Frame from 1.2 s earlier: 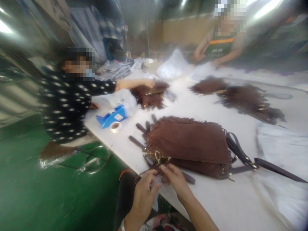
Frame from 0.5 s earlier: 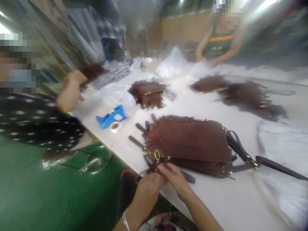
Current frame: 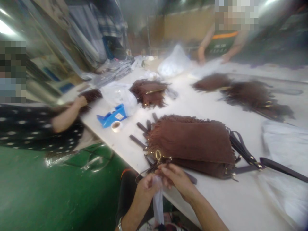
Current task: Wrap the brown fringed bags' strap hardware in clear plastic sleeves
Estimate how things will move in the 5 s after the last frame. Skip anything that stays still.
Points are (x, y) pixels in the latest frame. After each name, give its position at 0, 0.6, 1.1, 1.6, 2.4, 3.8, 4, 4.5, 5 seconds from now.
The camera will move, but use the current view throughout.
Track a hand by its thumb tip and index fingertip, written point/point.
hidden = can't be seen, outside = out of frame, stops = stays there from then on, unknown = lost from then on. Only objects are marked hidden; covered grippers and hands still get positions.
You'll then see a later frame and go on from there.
clear plastic sleeve: (158, 198) (155, 191) (155, 190) (158, 192) (154, 182) (161, 181) (161, 181) (161, 188) (167, 189)
left hand: (162, 182)/(163, 183) (160, 177)/(163, 179) (159, 176)/(162, 177) (161, 179)/(161, 180) (154, 183)/(152, 186) (160, 181)/(157, 182) (161, 181)/(159, 181) (164, 181)/(164, 182) (168, 178)/(171, 180)
right hand: (163, 168)/(160, 169) (164, 169)/(160, 168) (163, 167)/(161, 168) (163, 168)/(161, 169) (164, 167)/(166, 172) (164, 166)/(168, 173) (165, 167)/(168, 173) (166, 168)/(171, 174) (170, 166)/(171, 174)

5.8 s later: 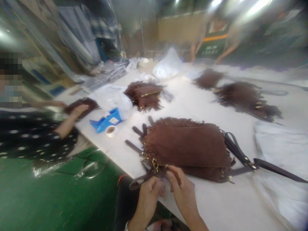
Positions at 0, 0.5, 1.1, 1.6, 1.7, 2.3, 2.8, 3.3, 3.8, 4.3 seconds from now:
clear plastic sleeve: (165, 189) (162, 189) (164, 181) (169, 180) stops
brown wrist strap with gold clasp: (143, 179) (142, 180) (143, 180) (143, 180) (143, 183) stops
left hand: (162, 181)/(164, 189) (161, 175)/(165, 181) (161, 174)/(161, 168) (165, 171)/(169, 176) (166, 170)/(169, 178) (164, 174)/(166, 173) (165, 171)/(164, 172) (168, 170)/(166, 171) stops
right hand: (170, 173)/(169, 169) (171, 172)/(168, 169) (169, 180)/(166, 178) (171, 177)/(168, 180) (172, 176)/(169, 180) (174, 174)/(171, 180) (172, 174)/(170, 177) (172, 176)/(170, 179) (172, 176)/(170, 178) (174, 171)/(172, 175)

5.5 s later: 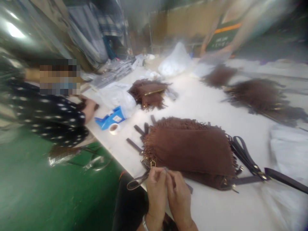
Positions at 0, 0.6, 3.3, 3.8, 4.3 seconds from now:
right hand: (169, 176)/(166, 174) (165, 183)/(162, 175) (188, 191)/(181, 188) unknown

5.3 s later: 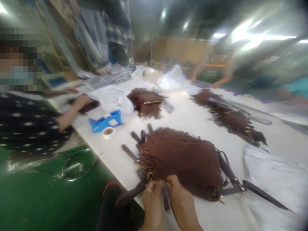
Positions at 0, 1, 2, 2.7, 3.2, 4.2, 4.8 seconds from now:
clear plastic sleeve: (166, 195) (167, 199) (170, 210) (172, 215) (165, 203) hidden hidden
brown wrist strap with gold clasp: (131, 194) (130, 199) (141, 190) (139, 189) (131, 208) hidden hidden
left hand: (162, 181)/(163, 186) (166, 186)/(164, 188) unknown
right hand: (169, 184)/(167, 184) (167, 196)/(164, 188) (170, 205)/(164, 194) (166, 203)/(164, 203) (166, 198)/(165, 197) outside outside

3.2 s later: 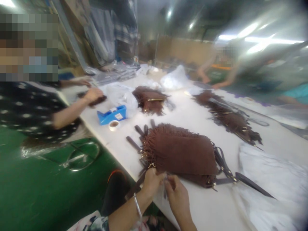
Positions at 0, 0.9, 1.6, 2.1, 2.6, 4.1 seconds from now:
clear plastic sleeve: (165, 185) hidden hidden hidden (163, 180) (163, 179)
right hand: (166, 181)/(166, 181) outside/(238, 229) outside outside outside (167, 176)/(163, 179)

